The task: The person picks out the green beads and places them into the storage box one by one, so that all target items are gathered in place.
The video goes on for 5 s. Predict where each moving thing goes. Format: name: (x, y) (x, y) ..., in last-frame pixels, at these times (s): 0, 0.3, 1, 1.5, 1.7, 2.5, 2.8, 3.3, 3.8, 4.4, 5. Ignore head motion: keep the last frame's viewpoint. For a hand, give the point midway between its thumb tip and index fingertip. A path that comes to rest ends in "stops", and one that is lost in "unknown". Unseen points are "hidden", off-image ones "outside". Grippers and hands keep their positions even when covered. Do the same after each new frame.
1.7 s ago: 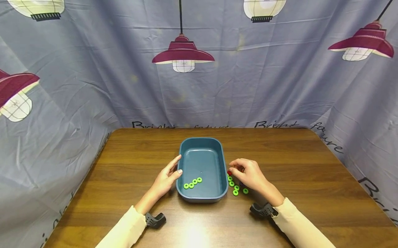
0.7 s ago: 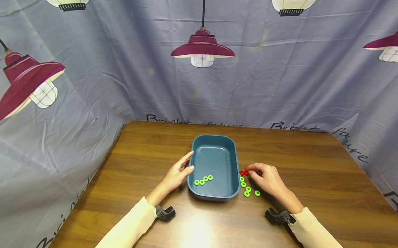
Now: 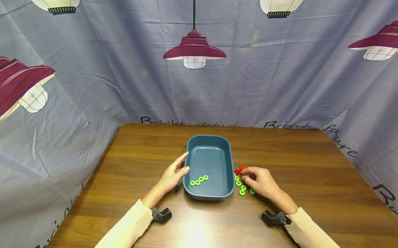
purple bead: hidden hidden (249, 185) (249, 185) (249, 185) (249, 185) (248, 184) (248, 184) (248, 184) (248, 183) (237, 164)
right hand: (247, 177) (246, 179) (254, 184) (255, 187) (255, 186) (256, 186) (254, 186) (254, 185) (252, 185) (251, 183) (240, 166)

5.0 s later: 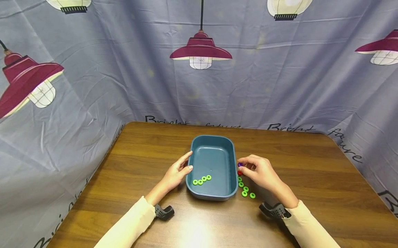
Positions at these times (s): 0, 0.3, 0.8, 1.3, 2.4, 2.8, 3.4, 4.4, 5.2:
purple bead: (240, 165) (222, 161) (213, 165) (252, 168) (254, 180) stops
green bead: (252, 196) (252, 196) (252, 196) (252, 196) (252, 196) (252, 196) (252, 187) (214, 167) (207, 178)
right hand: (243, 166) (224, 163) (216, 166) (256, 170) (258, 187) (257, 195) (256, 189) (217, 170) (212, 181)

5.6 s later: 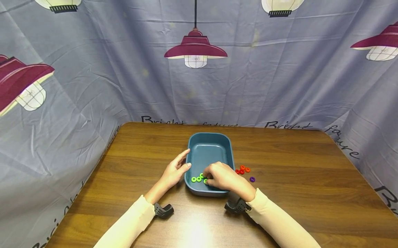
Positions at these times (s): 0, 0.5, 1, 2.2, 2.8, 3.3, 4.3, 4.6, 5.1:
green bead: hidden hidden hidden hidden (241, 156) (219, 156) (209, 169) (211, 170) (208, 176)
right hand: (210, 182) (222, 164) (247, 171) (239, 177) (243, 157) (221, 158) (211, 171) (218, 173) (215, 178)

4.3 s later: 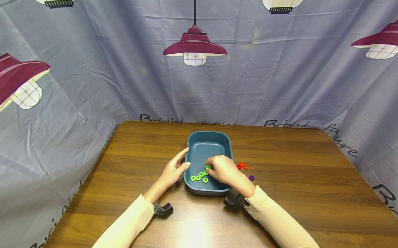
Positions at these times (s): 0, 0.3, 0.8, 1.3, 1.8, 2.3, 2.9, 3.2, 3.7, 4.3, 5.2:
green bead: (238, 176) (238, 176) (238, 176) (238, 176) (238, 176) (238, 176) (237, 176) (237, 176) (237, 175) (235, 157) (209, 165)
right hand: (211, 170) (217, 172) (214, 177) (210, 167) (239, 161) (244, 174) (242, 177) (241, 178) (241, 177) (238, 159) (211, 166)

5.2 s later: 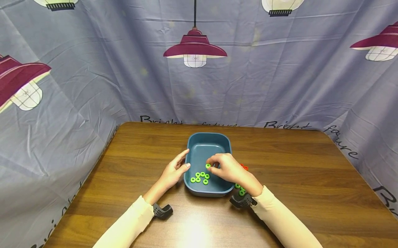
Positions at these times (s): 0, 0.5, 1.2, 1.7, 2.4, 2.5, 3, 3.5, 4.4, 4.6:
green bead: (208, 166) (209, 172) (211, 175) stops
right hand: (211, 168) (213, 174) (220, 177) (219, 178) (214, 166) (217, 165) (236, 162) (247, 172) (244, 178) (243, 179)

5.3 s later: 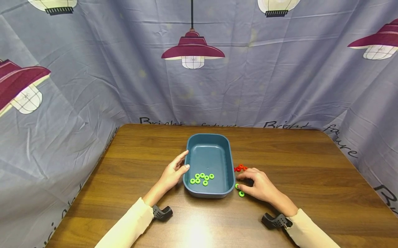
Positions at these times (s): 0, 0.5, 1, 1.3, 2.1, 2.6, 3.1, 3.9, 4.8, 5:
green bead: (245, 187) (246, 186) (248, 183) (248, 183) (248, 181) (244, 171) (229, 166) (210, 168) (207, 172) (208, 172)
right hand: (242, 183) (246, 186) (247, 184) (245, 187) (251, 183) (246, 173) (230, 167) (211, 169) stops

